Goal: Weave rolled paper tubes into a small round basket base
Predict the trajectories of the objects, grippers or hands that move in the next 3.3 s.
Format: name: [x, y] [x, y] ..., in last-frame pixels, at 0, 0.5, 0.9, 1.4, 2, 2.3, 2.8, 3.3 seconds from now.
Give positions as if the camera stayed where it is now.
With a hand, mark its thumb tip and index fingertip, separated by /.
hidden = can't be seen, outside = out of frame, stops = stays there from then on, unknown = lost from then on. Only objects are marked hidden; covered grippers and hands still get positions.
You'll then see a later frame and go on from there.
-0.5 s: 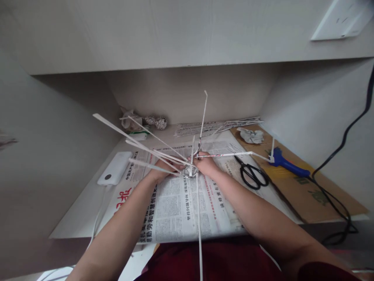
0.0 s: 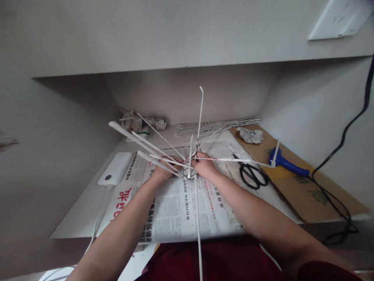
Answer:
woven paper basket base with spokes: [189, 171] [187, 172] [187, 172] [187, 171] [189, 170] [188, 168] [187, 170] [181, 166]
bent rolled paper tube: [247, 161] [248, 161] [248, 154] [250, 163] [249, 168] [247, 169] [247, 167] [246, 149]
left hand: [185, 166]/[182, 163] [186, 164]/[183, 163] [186, 159]/[181, 161] [185, 156]/[179, 159] [191, 163]/[189, 158] [188, 158]/[185, 158] [190, 159]/[186, 159] [185, 160]/[182, 159]
right hand: [188, 160]/[186, 159] [187, 161]/[186, 160] [187, 161]/[185, 161] [189, 161]/[185, 160] [188, 159]/[188, 158] [189, 158]/[189, 158] [189, 159]/[190, 159] [190, 151]/[191, 156]

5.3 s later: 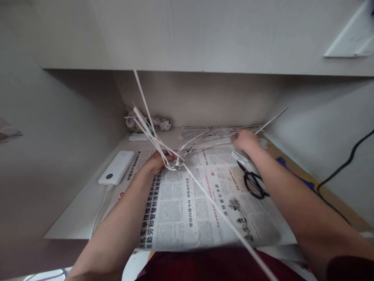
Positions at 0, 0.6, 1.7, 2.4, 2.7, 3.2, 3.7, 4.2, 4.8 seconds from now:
woven paper basket base with spokes: [174, 162] [188, 168] [183, 162] [187, 163] [187, 165] [192, 166] [192, 168] stops
left hand: [179, 159]/[177, 156] [188, 161]/[185, 158] unknown
right hand: [224, 141]/[226, 138] [191, 158]/[194, 163] [186, 174]/[186, 152] [184, 174]/[187, 151] [194, 156]/[190, 156] [196, 153]/[193, 159] [195, 156]/[194, 158] [195, 159]/[194, 159] [193, 159]/[191, 158]

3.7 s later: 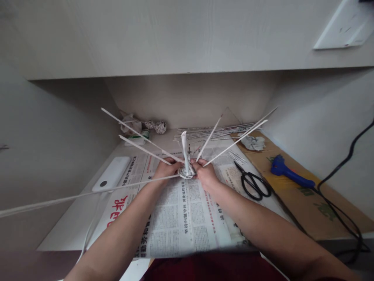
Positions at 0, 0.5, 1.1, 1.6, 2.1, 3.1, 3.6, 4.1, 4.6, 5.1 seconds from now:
woven paper basket base with spokes: [186, 172] [187, 174] [186, 174] [186, 175] stops

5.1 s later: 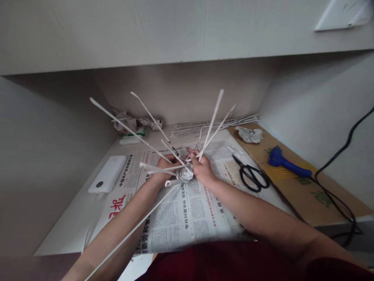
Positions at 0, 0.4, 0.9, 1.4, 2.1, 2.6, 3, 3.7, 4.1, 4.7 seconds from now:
woven paper basket base with spokes: [185, 173] [182, 170] [184, 170] [183, 171] [186, 171] [186, 170] [184, 170] [186, 171] [191, 163] [187, 173]
right hand: [190, 153]/[187, 152] [183, 162]/[183, 159] [186, 156]/[187, 157] [184, 158]/[188, 159] [190, 152]/[192, 157] [189, 155]/[190, 156] [188, 157]/[188, 154] [186, 156]/[188, 158] [190, 152]/[193, 154] [185, 160]/[189, 161]

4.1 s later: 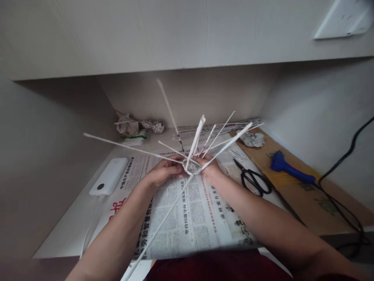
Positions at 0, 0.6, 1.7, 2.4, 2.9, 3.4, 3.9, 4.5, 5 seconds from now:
woven paper basket base with spokes: [192, 167] [188, 176] [188, 179] [187, 180] [189, 179] [188, 175] [186, 177] [181, 169] [181, 170]
bent rolled paper tube: hidden [227, 123] [228, 123] [229, 121] [229, 121] [231, 139] [229, 143] [228, 91] [225, 138]
left hand: [186, 170]/[188, 158] [187, 168]/[184, 163] [187, 163]/[181, 164] [188, 164]/[183, 166] [190, 166]/[185, 165] [189, 164]/[185, 164] [185, 170]/[181, 169] [179, 163]/[177, 162] [182, 165]/[178, 164]
right hand: [191, 156]/[194, 157] [186, 163]/[190, 164] [187, 162]/[188, 163] [188, 163]/[189, 164] [190, 162]/[190, 163] [193, 153]/[192, 159] [206, 150]/[207, 149] [244, 82]/[241, 84] [213, 143]/[214, 143]

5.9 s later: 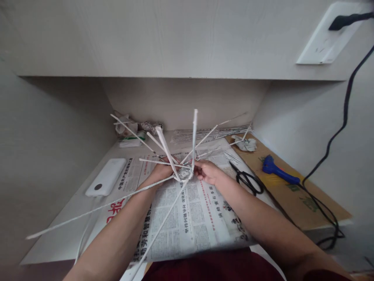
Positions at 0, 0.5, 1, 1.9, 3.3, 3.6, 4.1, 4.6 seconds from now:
left hand: [183, 167]/[180, 165] [183, 167]/[180, 165] [183, 165]/[179, 163] [182, 167]/[181, 166] [187, 162]/[185, 161] [188, 162]/[184, 157] [188, 164]/[185, 163] [190, 164]/[187, 159]
right hand: [190, 161]/[192, 165] [192, 158]/[194, 163] [188, 164]/[185, 159] [186, 178]/[185, 172] [190, 165]/[189, 163] [190, 166]/[192, 162] [190, 166]/[189, 161] [190, 165]/[188, 162]

